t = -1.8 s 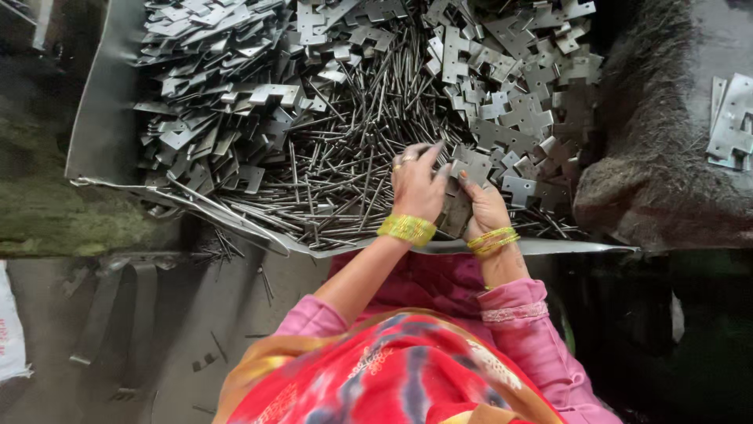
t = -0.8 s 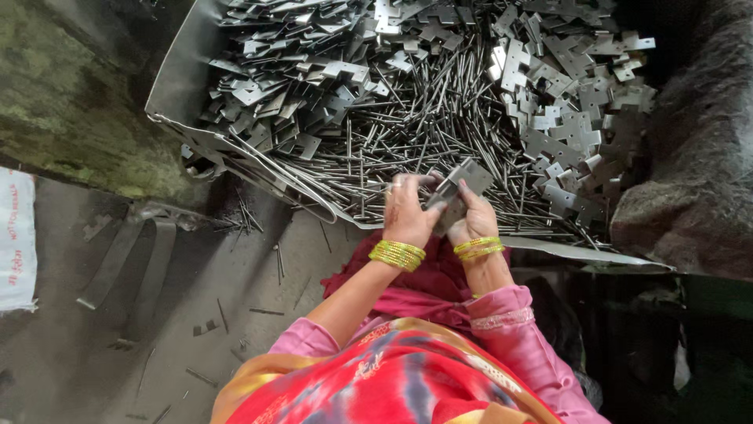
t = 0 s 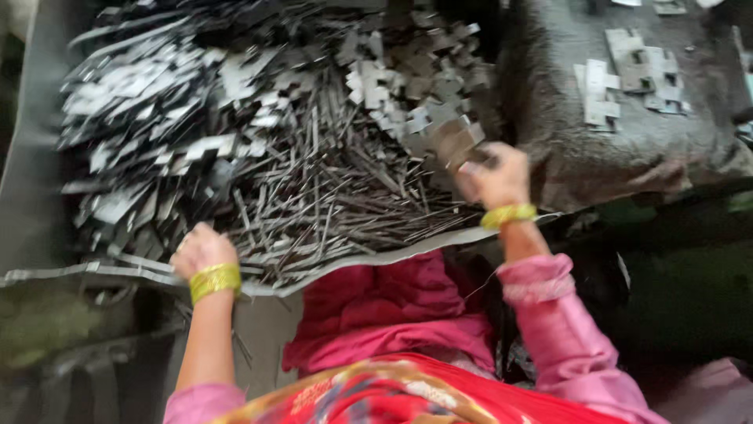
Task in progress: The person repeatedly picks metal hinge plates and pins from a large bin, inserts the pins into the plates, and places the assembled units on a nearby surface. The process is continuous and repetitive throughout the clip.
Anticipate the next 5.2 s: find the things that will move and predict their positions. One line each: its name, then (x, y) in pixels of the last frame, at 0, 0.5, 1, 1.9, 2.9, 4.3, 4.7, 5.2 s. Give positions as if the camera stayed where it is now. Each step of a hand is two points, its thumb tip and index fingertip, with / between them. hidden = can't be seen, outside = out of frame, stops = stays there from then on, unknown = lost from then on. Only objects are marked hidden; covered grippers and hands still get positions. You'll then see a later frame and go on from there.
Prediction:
notched steel hinge plate: hidden (192, 251) (391, 207) (464, 146) (517, 165) (400, 202) (375, 230) (551, 39)
left hand: (223, 232)/(206, 233) (207, 251)/(191, 245) (364, 256)/(364, 230) (357, 224)/(355, 221) (422, 187)/(425, 177) (391, 221)/(370, 206) (363, 236)/(360, 225) (291, 212)/(265, 213)
right hand: (467, 169)/(475, 152) (585, 30)/(617, 22) (414, 169)/(363, 184) (458, 133)/(451, 146) (509, 138)/(493, 144) (409, 178)/(385, 180) (391, 228)/(382, 207) (542, 67)/(572, 52)

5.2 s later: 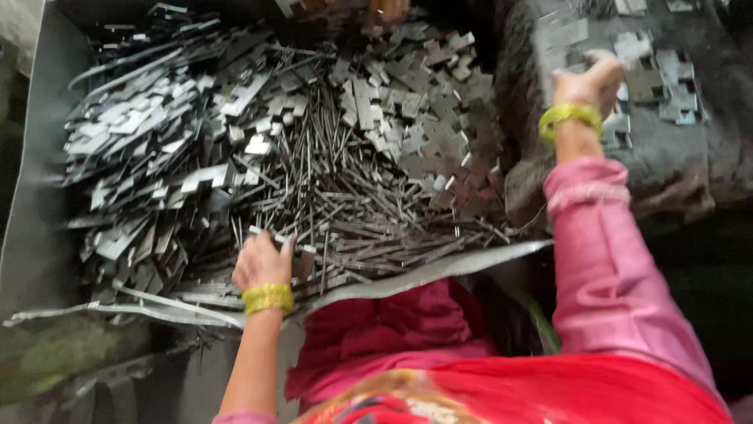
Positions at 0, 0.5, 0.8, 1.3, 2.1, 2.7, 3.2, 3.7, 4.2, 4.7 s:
notched steel hinge plate: (282, 244) (354, 216) (434, 215) (419, 170) (439, 231) (345, 275) (434, 180) (593, 30) hidden hidden
notched steel hinge plate: hidden hidden hidden hidden hidden hidden hidden (192, 174) (393, 250) (463, 188)
left hand: (293, 238)/(267, 239) (340, 216)/(326, 192) (354, 257)/(341, 241) (348, 231)/(345, 226) (413, 258)/(421, 237) (342, 274)/(342, 264) (211, 179)/(209, 174) (202, 190)/(200, 192) (346, 249)/(333, 235) (338, 256)/(338, 248)
right hand: (554, 77)/(588, 61) (466, 129)/(452, 131) (419, 191)/(404, 190) (429, 173)/(437, 174) (459, 208)/(431, 200) (359, 251)/(363, 220) (448, 191)/(453, 176) (559, 52)/(589, 31) (395, 221)/(378, 217) (453, 191)/(455, 195)

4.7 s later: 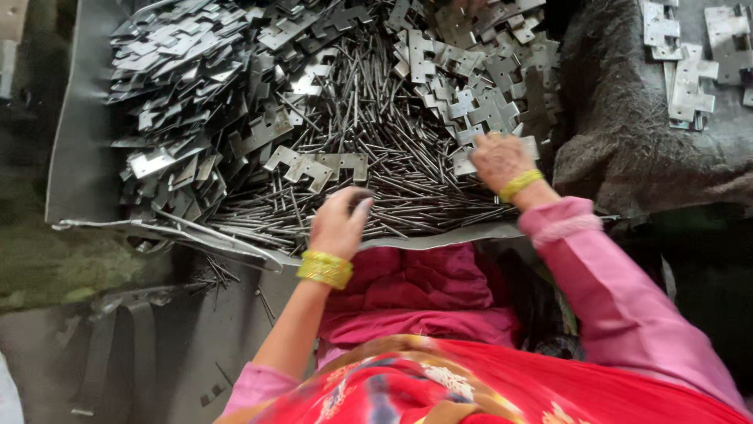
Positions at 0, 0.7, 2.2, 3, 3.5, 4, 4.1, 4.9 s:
notched steel hinge plate: (494, 155) (534, 175) (569, 67) hidden hidden hidden hidden hidden
notched steel hinge plate: (299, 167) (299, 167) (288, 161) (464, 164) (489, 152) (511, 180) (491, 191) (422, 242)
left hand: (369, 201)/(368, 195) (462, 155)/(457, 140) (310, 182)/(291, 167) (398, 218)/(388, 193) (406, 192)/(404, 183) (444, 150)/(446, 142) (432, 154)/(440, 139) (407, 237)/(410, 227)
right hand: (484, 157)/(485, 162) (543, 154)/(540, 145) (561, 88)/(586, 74) (456, 149)/(446, 147) (492, 155)/(499, 158) (524, 157)/(510, 151) (497, 166)/(479, 159) (435, 239)/(430, 215)

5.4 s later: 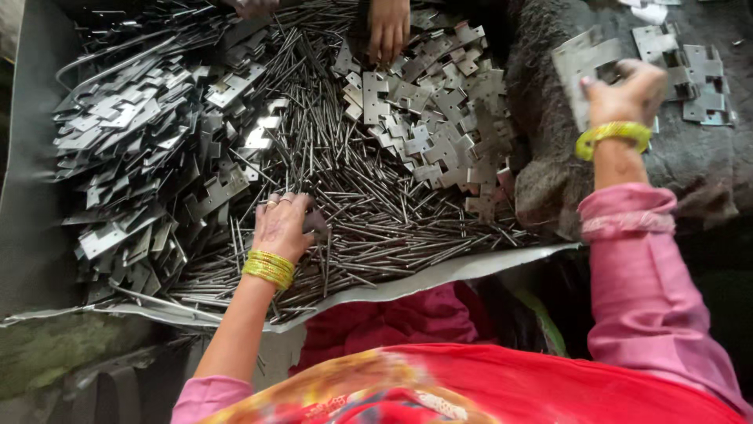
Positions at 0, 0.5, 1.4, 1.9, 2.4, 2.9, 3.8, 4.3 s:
notched steel hinge plate: (308, 218) (358, 191) (460, 162) (480, 213) (397, 309) (328, 347) (596, 57) hidden
notched steel hinge plate: (219, 192) (219, 192) (219, 192) (219, 192) (219, 192) (219, 192) (265, 212) (425, 240)
left hand: (312, 239)/(308, 210) (331, 199)/(322, 183) (393, 218)/(392, 214) (422, 174)/(408, 161) (394, 279)/(381, 254) (321, 335)/(322, 319) (270, 237)/(262, 225) (416, 285)/(412, 266)
right hand: (585, 82)/(619, 71) (495, 115)/(494, 117) (461, 161)/(464, 165) (468, 200)/(458, 196) (433, 254)/(388, 256) (337, 311)/(329, 278) (597, 64)/(640, 48) (441, 207)/(415, 209)

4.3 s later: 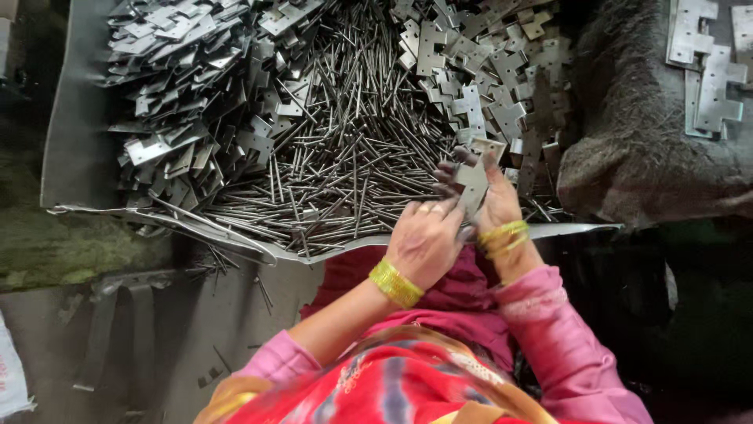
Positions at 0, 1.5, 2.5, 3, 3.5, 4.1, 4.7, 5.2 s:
notched steel hinge plate: (475, 177) (470, 190) (407, 226) (663, 52) hidden hidden hidden hidden
notched steel hinge plate: hidden hidden hidden (268, 164) (449, 186) (500, 149) (569, 206) (501, 231)
small notched steel hinge plate: hidden hidden hidden hidden hidden hidden (474, 92) (408, 204)
left hand: (458, 220)/(456, 202) (430, 149)/(430, 131) (348, 164)/(348, 161) (282, 173)/(266, 159) (439, 183)/(443, 165) (369, 200)/(370, 193) (500, 117)/(494, 87) (395, 200)/(388, 183)
right hand: (488, 156)/(459, 157) (468, 172)/(457, 167) (414, 230)/(412, 218) (659, 58)/(701, 51) (457, 206)/(439, 178) (482, 170)/(495, 164) (599, 180)/(583, 177) (499, 213)/(497, 204)

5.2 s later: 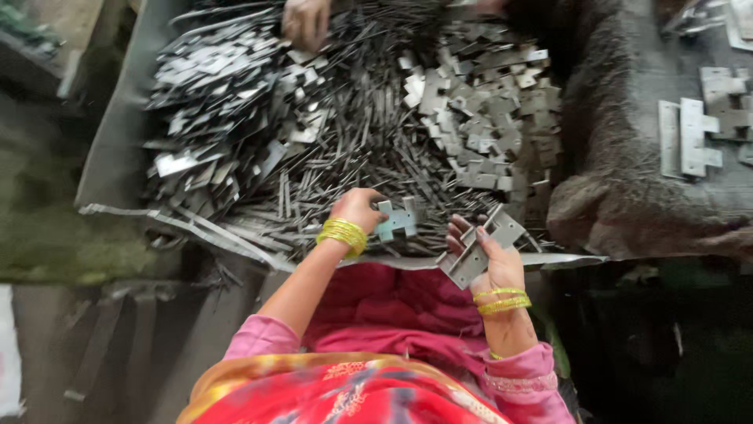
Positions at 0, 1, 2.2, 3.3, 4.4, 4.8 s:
notched steel hinge plate: (482, 246) (391, 247) (584, 157) hidden hidden hidden
notched steel hinge plate: hidden hidden (191, 184) (401, 244) (648, 206) (488, 271)
left hand: (386, 214)/(380, 199) (376, 265)/(378, 255) (215, 200)/(210, 200) (379, 265)/(389, 254) (472, 171)/(470, 164) (446, 179)/(447, 180)
right hand: (481, 230)/(479, 221) (403, 229)/(400, 213) (588, 168)/(604, 154) (434, 222)/(404, 227) (669, 185)/(657, 179) (494, 249)/(487, 237)

